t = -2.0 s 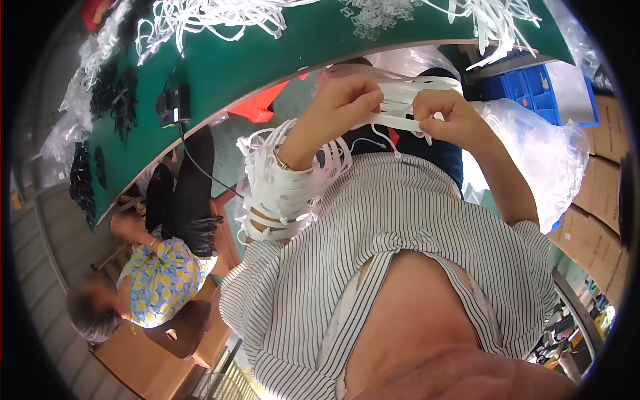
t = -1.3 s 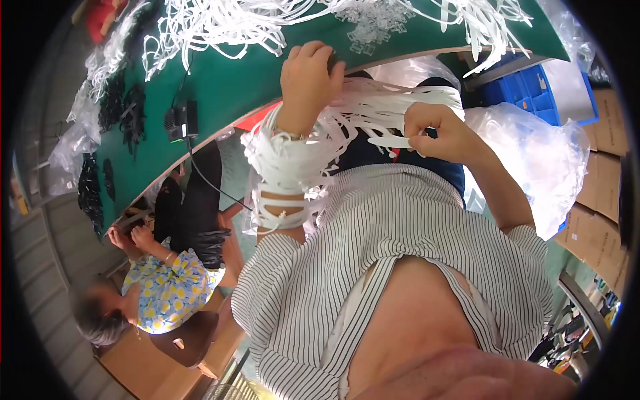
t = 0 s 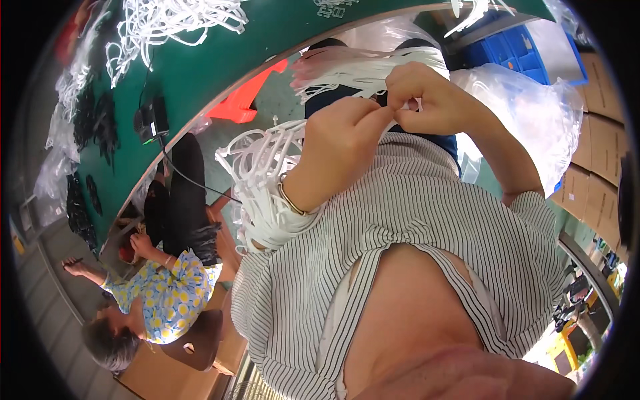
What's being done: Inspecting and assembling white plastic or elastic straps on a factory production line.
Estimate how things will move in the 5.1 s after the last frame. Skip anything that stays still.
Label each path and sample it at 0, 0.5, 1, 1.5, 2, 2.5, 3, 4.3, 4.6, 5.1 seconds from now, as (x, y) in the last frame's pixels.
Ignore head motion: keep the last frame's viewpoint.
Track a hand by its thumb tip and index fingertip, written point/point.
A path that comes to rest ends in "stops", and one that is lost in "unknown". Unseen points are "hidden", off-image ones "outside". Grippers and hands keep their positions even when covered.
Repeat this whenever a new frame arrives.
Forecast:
white strap assembly: (390, 124) (383, 117) (393, 118) (395, 135) (378, 129) (388, 121) (373, 108) (358, 104) (306, 87) (244, 141)
small clear plastic buckle: hidden hidden (389, 114) (395, 132) (381, 121) (383, 123) hidden hidden hidden hidden
left hand: (379, 124)/(390, 110) (374, 134)/(385, 116) (383, 125)/(385, 111) (393, 141)/(398, 145) (376, 128)/(390, 138) (373, 123)/(384, 126) (366, 110)/(364, 107) (347, 95)/(357, 87) (309, 92)/(310, 67) (414, 127)/(425, 113)
right hand: (402, 113)/(404, 111) (401, 121)/(403, 122) (407, 115)/(409, 117) (401, 125)/(403, 123) (393, 118)/(391, 116) (392, 134)/(380, 114) (387, 113)/(382, 104) (389, 74)/(386, 61) (336, 118)/(322, 103) (266, 135)/(273, 122)

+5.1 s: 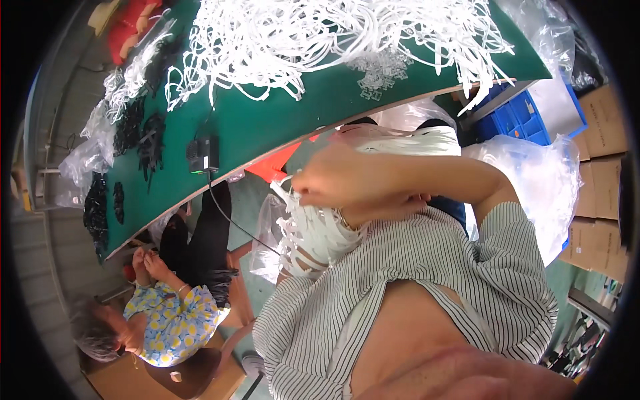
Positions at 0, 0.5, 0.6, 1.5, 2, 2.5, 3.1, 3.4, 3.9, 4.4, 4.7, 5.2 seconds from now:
white loop strap with slotted ends: hidden hidden hidden (353, 113) (399, 181) (427, 189) (442, 193) (431, 191) (417, 195) (416, 197) stops
white flat-ended elastic strap: hidden hidden hidden hidden hidden hidden (453, 182) (456, 183) (427, 179) (424, 183) stops
left hand: (426, 200)/(436, 189) (413, 200)/(422, 191) (409, 191)/(417, 184) (348, 129)/(353, 112) (387, 173)/(397, 165) (423, 186)/(430, 182) (438, 188)/(444, 186) (425, 180)/(434, 176) (408, 180)/(414, 181) (409, 186)/(415, 186) stops
right hand: (310, 193)/(316, 184) (353, 6)/(356, 4) outside (370, 161)/(373, 156) (461, 159)/(460, 151) (458, 168)/(460, 162) (464, 186)/(462, 181) (479, 190)/(468, 191) (436, 175)/(433, 186) (428, 180)/(426, 190) (426, 182)/(426, 193) (430, 178)/(430, 190)

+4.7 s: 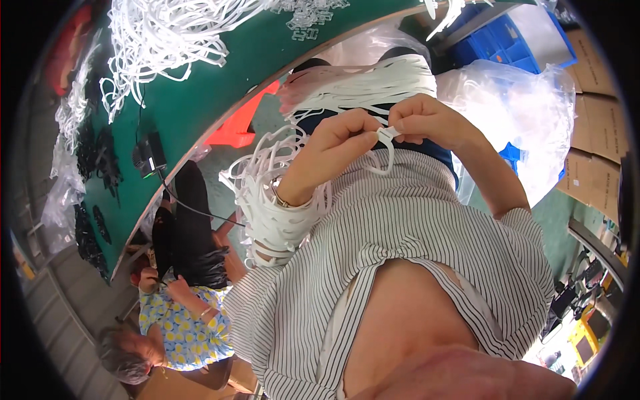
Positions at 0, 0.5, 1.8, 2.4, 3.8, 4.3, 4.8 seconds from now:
white loop strap with slotted ends: (386, 151) (385, 154) (336, 156) (331, 177) hidden hidden (341, 177)
white flat-ended elastic strap: (392, 132) (394, 131) (352, 121) (348, 140) (362, 155) (358, 150) (349, 148)
small clear plastic buckle: hidden hidden hidden hidden hidden (322, 47) (338, 132)
left hand: (373, 139)/(380, 138) (372, 138)/(381, 139) (330, 132)/(337, 133) (326, 160)/(326, 163) (347, 171)/(345, 172) (344, 166)/(342, 167) (341, 158)/(338, 159)
right hand: (395, 127)/(399, 140) (400, 121)/(403, 136) (370, 108)/(369, 111) (369, 113)/(361, 111) (325, 38)/(320, 31) (333, 51)/(330, 45) (348, 131)/(337, 122)

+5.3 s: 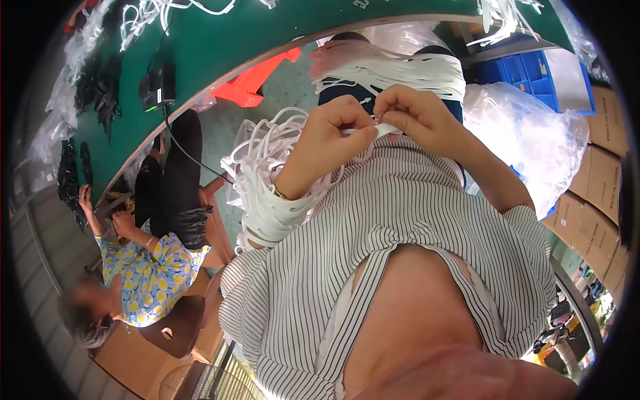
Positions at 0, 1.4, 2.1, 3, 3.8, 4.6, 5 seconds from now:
white loop strap with slotted ends: (364, 153) hidden hidden (364, 141) (387, 36) (400, 120) (390, 94)
white flat-ended elastic strap: (385, 130) (373, 108) (375, 105) (382, 105) (425, 53) (319, 81) (343, 61)
small clear plastic buckle: (379, 124) (372, 108) (372, 106) (374, 110) hidden hidden hidden
left hand: (370, 133)/(369, 133) (366, 114)/(370, 98) (373, 112)/(369, 105) (364, 118)/(375, 118) (312, 87)/(322, 86) (291, 59)/(336, 49) (359, 69)/(384, 63)
right hand: (387, 116)/(380, 111) (383, 104)/(382, 99) (386, 111)/(388, 103) (383, 111)/(385, 111) (443, 59)/(416, 52) (448, 97)/(433, 91) (382, 121)/(382, 55)

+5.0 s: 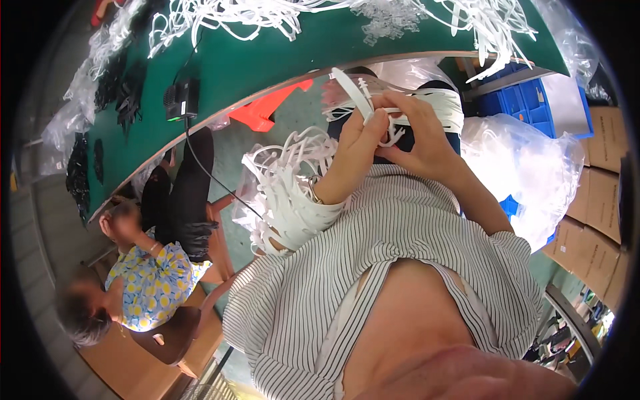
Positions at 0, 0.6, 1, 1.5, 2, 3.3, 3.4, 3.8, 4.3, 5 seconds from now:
white loop strap with slotted ends: (396, 128) (415, 115) (415, 121) (409, 136) (407, 138) (392, 134) (388, 134) (406, 138) (409, 150) (409, 147)
white flat-ended elastic strap: (357, 97) (388, 120) (401, 134) (390, 123) (390, 123) (378, 122) (377, 121) (379, 138) (385, 142) (384, 140)
left hand: (371, 105)/(392, 100) (381, 121)/(384, 108) (375, 117)/(388, 122) (366, 113)/(379, 121) (366, 113)/(382, 122) (380, 125)/(372, 124) (374, 128)/(370, 129) (358, 140)/(356, 147) (368, 148)/(361, 151) (365, 148)/(356, 148)
right hand: (388, 152)/(391, 93) (412, 146)/(413, 92) (414, 151)/(412, 94) (414, 159)/(409, 99) (412, 163)/(405, 102) (388, 143)/(387, 106) (390, 143)/(387, 110) (413, 148)/(400, 122) (404, 144)/(396, 137) (405, 145)/(400, 142)

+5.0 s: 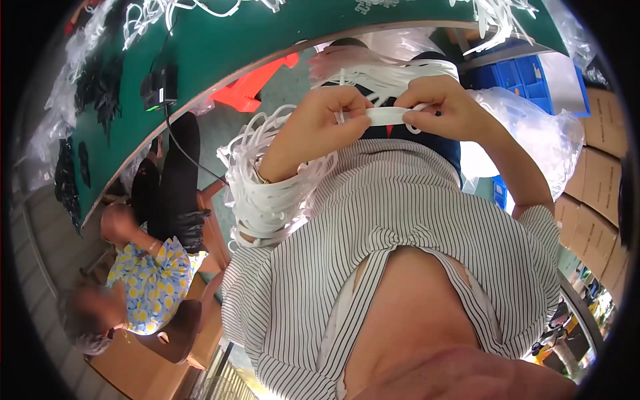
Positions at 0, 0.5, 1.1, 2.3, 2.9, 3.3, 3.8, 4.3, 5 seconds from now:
white loop strap with slotted ends: (414, 124) (429, 124) (428, 129) hidden hidden hidden hidden hidden hidden
white flat-ended elastic strap: (387, 116) (386, 112) (395, 118) (390, 111) (398, 126) (403, 136) (403, 126) (405, 149) (407, 124)
small clear plastic buckle: hidden hidden hidden (401, 88) (405, 111) (403, 117) (401, 124) (405, 145) (400, 126)
left hand: (367, 126)/(357, 126) (360, 123)/(367, 105) (376, 121)/(373, 112) (395, 86)/(397, 79) (393, 115)/(398, 105) (393, 130)/(407, 122) (395, 134)/(394, 126) (400, 154)/(404, 157) (393, 126)/(399, 126)
right hand: (410, 122)/(403, 118) (421, 111)/(420, 114) (420, 121)/(423, 124) (415, 113)/(418, 111) (421, 118)/(425, 117) (418, 127)/(419, 125) (417, 124)/(420, 125) (411, 135)/(412, 133) (407, 138)/(401, 116)

